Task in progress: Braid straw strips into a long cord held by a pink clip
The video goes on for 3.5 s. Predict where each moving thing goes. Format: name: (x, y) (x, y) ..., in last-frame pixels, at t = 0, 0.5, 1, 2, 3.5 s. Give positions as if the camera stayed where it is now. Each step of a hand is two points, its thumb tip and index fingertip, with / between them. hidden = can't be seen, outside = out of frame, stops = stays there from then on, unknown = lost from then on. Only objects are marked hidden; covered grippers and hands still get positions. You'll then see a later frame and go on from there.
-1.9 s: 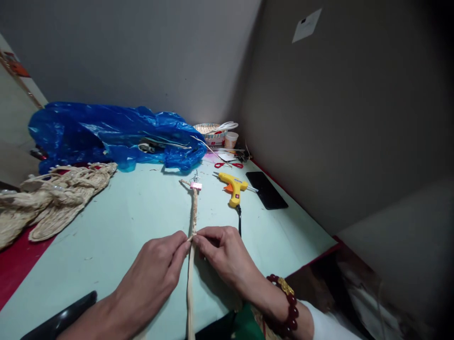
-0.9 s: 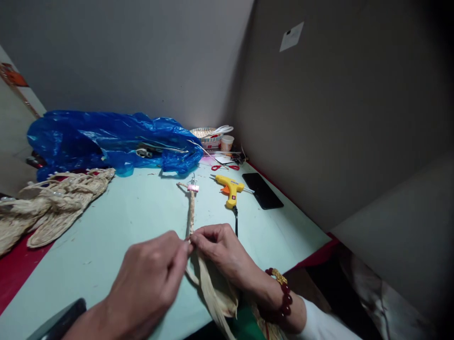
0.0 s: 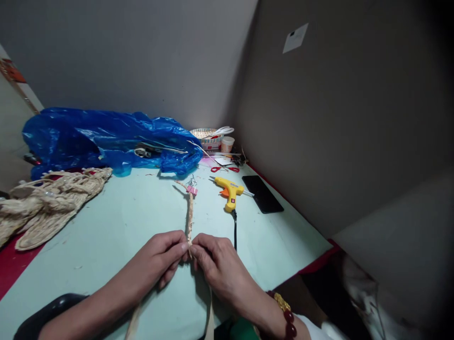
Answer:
left hand: (193, 242)/(184, 260) (192, 247)/(177, 260) (194, 244)/(184, 263) (190, 259)/(187, 285) (193, 246)/(189, 261)
right hand: (193, 246)/(194, 266) (200, 260)/(197, 272) (185, 274)/(185, 274) (193, 246)/(192, 270) (198, 250)/(194, 267)

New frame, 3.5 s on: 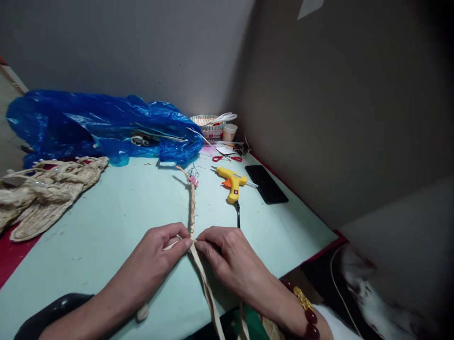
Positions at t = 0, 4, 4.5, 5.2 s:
braided straw cord: (192, 224) (166, 191) (154, 185) (169, 162)
pink binder clip: (194, 180) (188, 161) (187, 165) (187, 164)
right hand: (200, 242)/(196, 258) (185, 162)/(196, 163) (187, 169)/(189, 168) (187, 166)/(189, 165)

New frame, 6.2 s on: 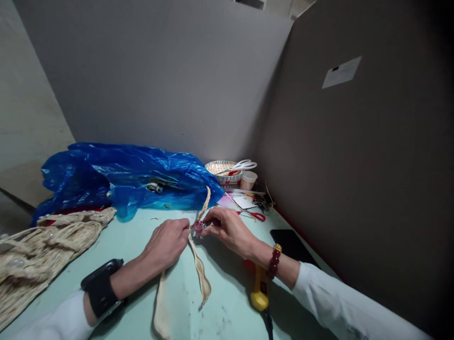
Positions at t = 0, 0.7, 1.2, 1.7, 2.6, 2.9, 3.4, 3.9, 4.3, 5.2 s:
braided straw cord: (194, 227) (197, 236) (200, 238) (199, 238) (194, 273) (188, 301) (187, 287) (186, 275) (188, 248) (195, 234)
pink binder clip: (199, 228) (200, 231) (203, 234) (204, 237) (198, 270) (192, 295) (184, 320) (189, 274) (191, 243) (198, 231)
left hand: (187, 226)/(186, 239) (187, 239)/(191, 248) (191, 244)/(188, 258) (192, 243)/(187, 259) (191, 283)/(180, 299) (188, 314)/(172, 336) unknown
right hand: (201, 231)/(202, 230) (202, 234)/(202, 232) (203, 239)/(206, 236) (207, 240)/(210, 239) (201, 270)/(199, 260) (198, 298)/(194, 272) (184, 337)/(189, 292) (205, 249)/(201, 256) (203, 251)/(193, 234) (215, 216)/(218, 223)

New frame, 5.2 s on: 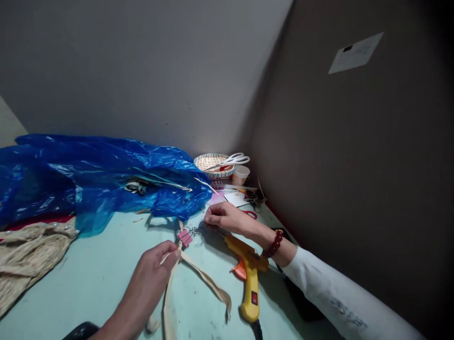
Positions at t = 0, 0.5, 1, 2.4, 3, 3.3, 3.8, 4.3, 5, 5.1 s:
braided straw cord: (182, 243) (178, 242) (178, 243) (179, 246) (180, 249) (179, 255) (175, 273) (182, 280) (188, 275) (189, 277)
pink binder clip: (185, 238) (182, 236) (181, 237) (181, 239) (184, 241) (184, 246) (189, 261) stops
left hand: (186, 249)/(181, 261) (185, 251)/(179, 259) (185, 251)/(178, 259) (183, 250)/(178, 265) (183, 253)/(180, 268) (180, 260)/(174, 276) (179, 280)/(170, 298) (191, 284)/(185, 297) (190, 287)/(190, 302) (187, 289)/(182, 315)
right hand: (205, 220)/(208, 227) (199, 232)/(200, 232) (202, 215)/(205, 217) (202, 232)/(199, 237) (190, 227)/(193, 229) (188, 226)/(189, 223) (219, 236)/(198, 227) (199, 283)/(191, 292) (192, 286)/(190, 311) (193, 289)/(198, 319)

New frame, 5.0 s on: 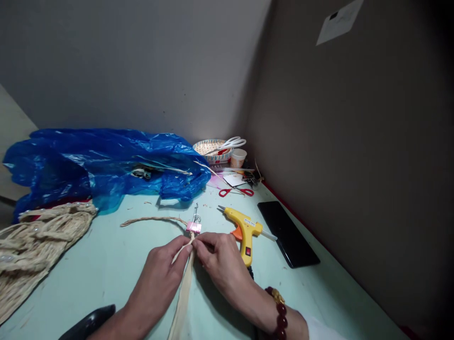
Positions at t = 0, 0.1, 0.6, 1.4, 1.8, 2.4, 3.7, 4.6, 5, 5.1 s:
braided straw cord: (192, 235) (193, 236) (193, 239) (195, 241) (194, 242) (192, 243) (193, 242) (195, 241) (192, 244) (192, 245)
left hand: (194, 243)/(195, 255) (191, 244)/(189, 263) (188, 282)/(201, 283) (200, 248)/(198, 257) (197, 246)/(187, 258) (198, 250)/(187, 264) (194, 289)/(205, 282) (206, 259)/(199, 264) (195, 250)/(183, 262) (196, 252)/(180, 263)
right hand: (196, 243)/(195, 260) (197, 245)/(202, 264) (198, 250)/(212, 263) (201, 250)/(198, 272) (212, 261)/(213, 277) (193, 289)/(185, 279) (198, 254)/(195, 273) (201, 255)/(200, 270) (203, 254)/(201, 271) (206, 256)/(205, 272)

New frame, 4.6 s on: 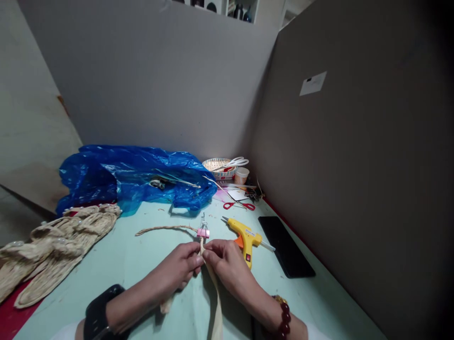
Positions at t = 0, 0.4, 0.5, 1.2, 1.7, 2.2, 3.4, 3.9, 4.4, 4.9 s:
left hand: (211, 256)/(205, 262) (202, 250)/(192, 259) (202, 252)/(189, 260) (204, 254)/(195, 264) (202, 257)/(199, 266) (200, 264)/(200, 284) (206, 253)/(203, 260) (205, 252)/(199, 271) (204, 257)/(196, 271) (204, 261)/(199, 276)
right hand: (207, 255)/(205, 267) (208, 255)/(206, 269) (211, 257)/(210, 271) (199, 262)/(198, 261) (201, 253)/(202, 265) (205, 253)/(204, 263) (205, 256)/(204, 270) unknown

